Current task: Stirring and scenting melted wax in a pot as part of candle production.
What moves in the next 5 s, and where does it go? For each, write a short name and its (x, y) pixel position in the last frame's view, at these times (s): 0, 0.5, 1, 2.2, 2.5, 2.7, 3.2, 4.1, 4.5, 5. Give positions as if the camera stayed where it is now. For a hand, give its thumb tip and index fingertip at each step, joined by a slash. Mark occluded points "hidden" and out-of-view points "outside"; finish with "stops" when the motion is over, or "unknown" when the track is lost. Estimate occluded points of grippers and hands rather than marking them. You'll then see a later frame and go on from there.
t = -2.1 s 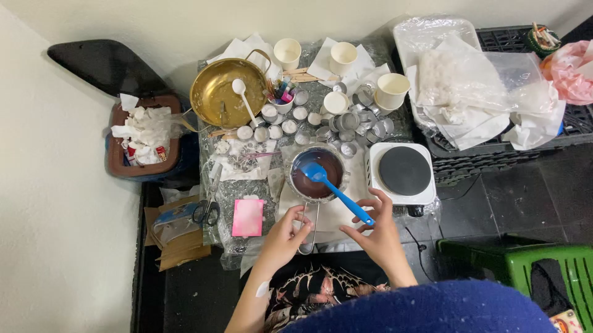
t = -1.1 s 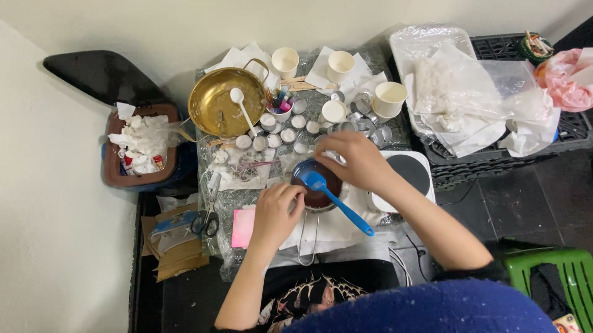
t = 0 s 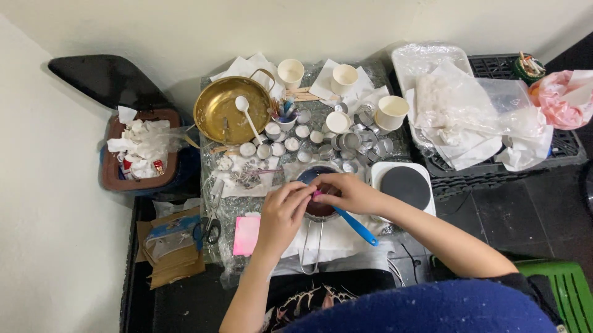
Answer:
small pink dropper bottle: (317, 194) (328, 202) (331, 199) (328, 188) (328, 186) (326, 183) (320, 184) (319, 185) (318, 185) (322, 182)
small black bottle cap: hidden (319, 203) (315, 199) (267, 201) (264, 204) stops
left hand: (309, 200)/(312, 187) (325, 210)/(320, 198) (320, 204)/(311, 197) (278, 200)/(278, 196) (275, 204)/(274, 200) stops
right hand: (317, 199)/(312, 189) (328, 206)/(322, 204) (326, 207)/(326, 196) (331, 191)/(324, 179) (325, 191)/(328, 181) (317, 192)/(326, 180) stops

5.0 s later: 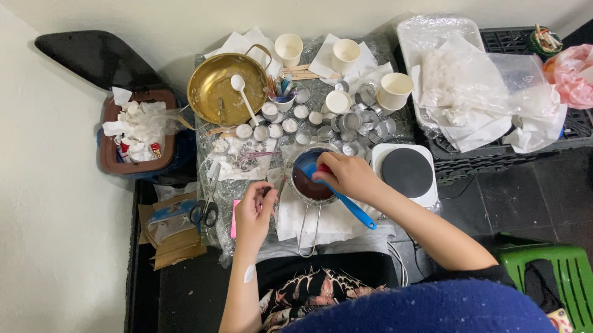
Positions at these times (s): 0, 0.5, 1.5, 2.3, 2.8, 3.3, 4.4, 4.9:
small pink dropper bottle: (322, 168) (341, 163) (342, 164) (354, 157) (342, 169) (339, 173) (326, 189) (325, 185)
small black bottle cap: (264, 191) (266, 192) (272, 187) (273, 186) (291, 190) (315, 186) stops
left hand: (275, 193)/(272, 187) (277, 193)/(274, 188) (278, 193)/(273, 178) (275, 193)/(274, 181) (296, 197)/(290, 186) (318, 194)/(312, 182) (319, 196)/(316, 185) (315, 196)/(309, 186)
right hand: (314, 178)/(323, 168) (332, 170)/(345, 162) (333, 169)/(346, 162) (349, 159)/(352, 152) (351, 160)/(344, 165) (346, 163)/(337, 170) (332, 179)/(330, 181) (329, 186)/(329, 181)

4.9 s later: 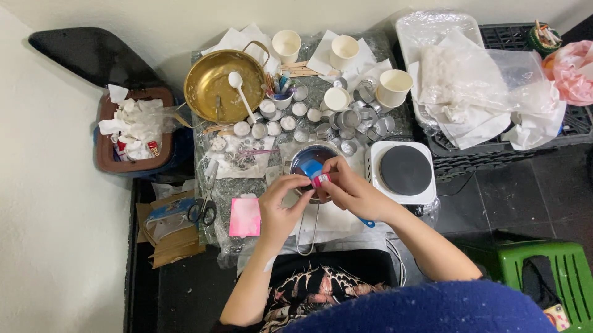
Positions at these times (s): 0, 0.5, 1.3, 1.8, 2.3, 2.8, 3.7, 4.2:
blue silicone spatula: (315, 169) (315, 169) (315, 169) (346, 173) (360, 125) (359, 147) (360, 174) (354, 183)
small pink dropper bottle: (322, 180) (318, 179) (324, 165) (273, 89) (284, 83) stops
small black bottle cap: (309, 185) (306, 183) (311, 167) hidden hidden hidden hidden hidden
left hand: (311, 191)/(306, 181) (309, 189)/(303, 179) (313, 175)/(308, 163) (275, 94)/(268, 86) (289, 153)/(281, 141) (318, 216)/(320, 209) (315, 220)/(313, 216) (314, 219)/(310, 216)
right hand: (325, 181)/(325, 176) (325, 178)/(322, 172) (327, 171)/(322, 166) (361, 235)/(342, 204) (358, 180)/(354, 175) (369, 176)/(362, 175) (367, 188)/(360, 189) (361, 198)/(356, 199)

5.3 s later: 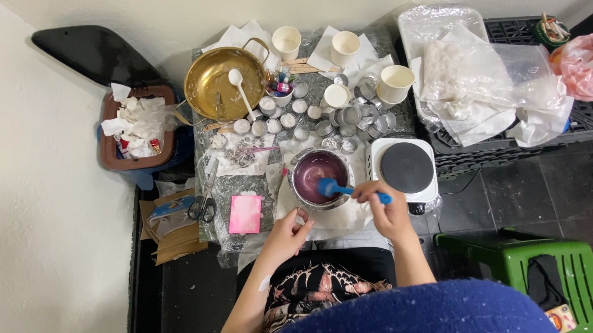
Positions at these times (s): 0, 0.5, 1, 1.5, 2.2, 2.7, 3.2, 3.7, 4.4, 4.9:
blue silicone spatula: (350, 191) (357, 186) (350, 183) (352, 172) (323, 163) (326, 187) (344, 188) (355, 198) (339, 197) (341, 197)
right hand: (367, 195)/(360, 199) (374, 188)/(367, 193) (372, 184)/(364, 188) (357, 178)/(362, 169) (329, 168)/(323, 158) (345, 204)/(332, 200) (355, 193)/(355, 190) (364, 204)/(366, 206) (349, 202)/(348, 208) (343, 204)/(340, 205)

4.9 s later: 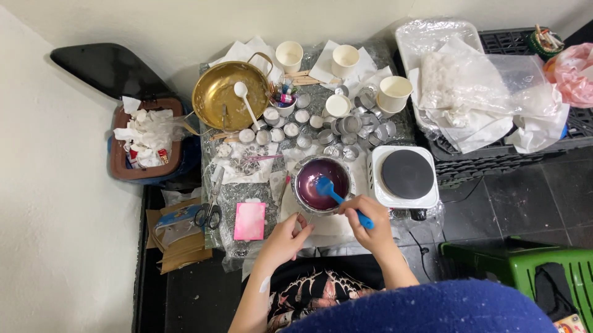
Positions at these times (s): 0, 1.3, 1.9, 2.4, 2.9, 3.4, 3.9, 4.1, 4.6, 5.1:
blue silicone spatula: (343, 203) (342, 198) (343, 198) (345, 204) (348, 204) (349, 203) (353, 194) (363, 195) (355, 197) (350, 198)
right hand: (345, 210)/(342, 211) (350, 204)/(343, 207) (352, 201)/(345, 206) (358, 201)/(349, 210) (360, 201)/(351, 208) (359, 197)/(352, 205) (365, 200)/(363, 197) (371, 204)/(374, 197) (365, 210)/(368, 204) (357, 213)/(358, 207)

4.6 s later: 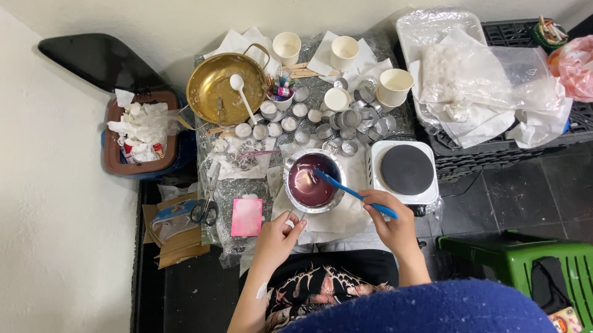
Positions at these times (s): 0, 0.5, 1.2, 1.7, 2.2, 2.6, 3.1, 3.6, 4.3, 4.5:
blue silicone spatula: (354, 193) (349, 194) (334, 212) (327, 214) (346, 190) (350, 189) (340, 199) (339, 200) (351, 189) (357, 190)
left hand: (305, 224)/(296, 228) (303, 222)/(294, 227) (309, 221)/(301, 224) (317, 223)/(307, 228) (310, 221)/(301, 227) stops
right hand: (365, 206)/(367, 200) (356, 210)/(357, 203) (341, 214)/(341, 212) (332, 212)/(333, 214) (358, 191)/(358, 191) (363, 196)/(363, 189) (357, 204)/(352, 206) (349, 206)/(345, 203) (362, 195)/(360, 193) (377, 196)/(376, 193)

